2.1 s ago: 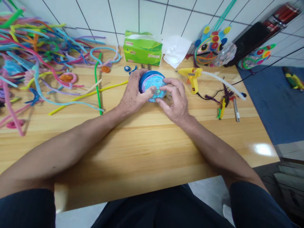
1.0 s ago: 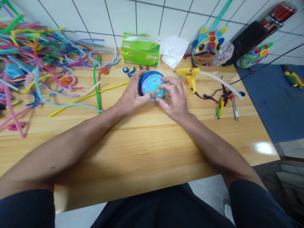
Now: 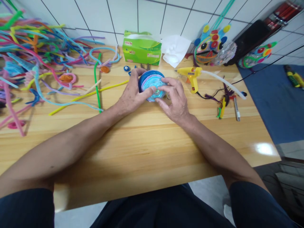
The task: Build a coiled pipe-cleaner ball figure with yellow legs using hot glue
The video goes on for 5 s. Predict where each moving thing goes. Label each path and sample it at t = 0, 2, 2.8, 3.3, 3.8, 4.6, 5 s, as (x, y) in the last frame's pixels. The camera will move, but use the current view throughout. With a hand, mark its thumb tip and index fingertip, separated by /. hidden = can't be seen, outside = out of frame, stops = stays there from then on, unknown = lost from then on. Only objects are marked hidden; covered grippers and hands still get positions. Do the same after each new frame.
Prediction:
yellow hot glue gun: (191, 75) (191, 75) (191, 75) (191, 75) (191, 75) (193, 74) (203, 77)

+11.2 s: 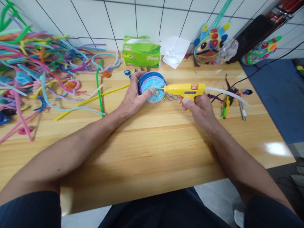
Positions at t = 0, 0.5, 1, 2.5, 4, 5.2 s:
yellow hot glue gun: (188, 92) (188, 92) (188, 92) (188, 92) (188, 92) (205, 72)
right hand: (181, 98)/(182, 98) (181, 97)/(181, 95) (181, 98)/(181, 95) (181, 98)/(180, 96) (181, 97)/(182, 98) (196, 76)/(197, 77)

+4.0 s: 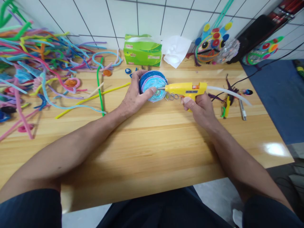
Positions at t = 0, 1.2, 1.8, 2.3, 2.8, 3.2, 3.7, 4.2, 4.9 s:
yellow hot glue gun: (190, 91) (207, 71) (200, 72) stops
small metal scissors: (171, 96) (171, 96) (171, 96) (171, 94) (169, 93) (165, 93) (165, 93) (163, 93) (162, 94)
right hand: (182, 97)/(183, 97) (197, 76)/(199, 77) (196, 82)/(202, 79) (171, 89)/(174, 92) unknown

